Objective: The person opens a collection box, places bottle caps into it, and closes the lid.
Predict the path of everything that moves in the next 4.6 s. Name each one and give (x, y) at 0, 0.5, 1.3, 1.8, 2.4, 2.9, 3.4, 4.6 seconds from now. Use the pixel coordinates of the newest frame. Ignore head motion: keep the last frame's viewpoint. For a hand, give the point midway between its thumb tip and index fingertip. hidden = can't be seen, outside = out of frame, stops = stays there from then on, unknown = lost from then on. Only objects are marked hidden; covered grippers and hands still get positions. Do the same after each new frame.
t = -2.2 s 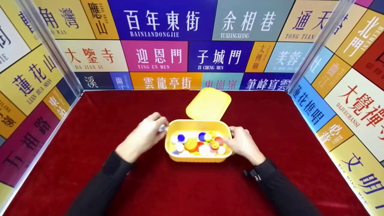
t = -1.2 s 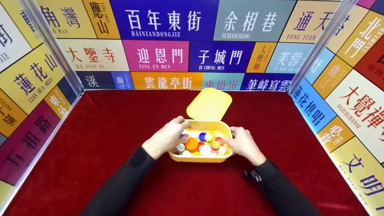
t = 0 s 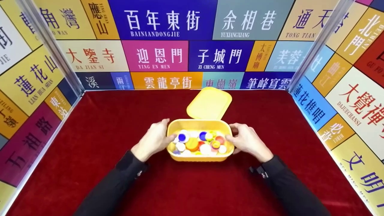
yellow plastic box: (200, 141) (198, 141) (197, 139) (191, 140) (189, 140) (198, 140) stops
left hand: (176, 124) (175, 132) (175, 130) (168, 133) (165, 131) (174, 128) stops
right hand: (229, 130) (228, 133) (229, 130) (224, 131) (219, 130) (228, 132) (228, 133) (230, 98)

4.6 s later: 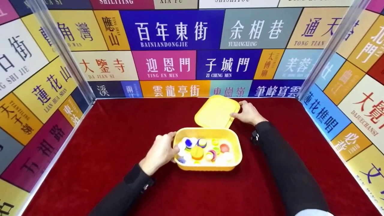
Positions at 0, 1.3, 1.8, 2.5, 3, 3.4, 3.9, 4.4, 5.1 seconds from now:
yellow plastic lid: (217, 112) (215, 113) (218, 114) (228, 110) (235, 101) (231, 105) (223, 109) (217, 112) (218, 107)
left hand: (181, 137) (181, 137) (181, 138) (181, 136) (182, 136) (181, 131) (190, 119) (197, 122) (192, 119)
right hand: (238, 107) (234, 105) (239, 108) (247, 106) (256, 102) (255, 104) (248, 107) (240, 110) (251, 107)

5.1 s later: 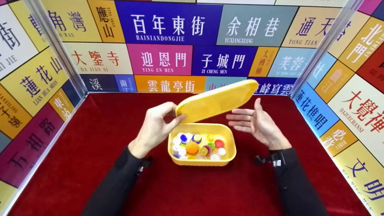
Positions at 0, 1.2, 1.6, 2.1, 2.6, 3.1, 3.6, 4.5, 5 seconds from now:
yellow plastic lid: (216, 101) (206, 123) (203, 128) (202, 135) (202, 142) stops
left hand: (188, 113) (178, 114) (178, 122) (177, 130) (176, 136) (177, 137) (177, 137) (202, 134) (202, 134)
right hand: (246, 103) (235, 117) (232, 124) (230, 130) (231, 137) (231, 140) (230, 138) (211, 134) (212, 134)

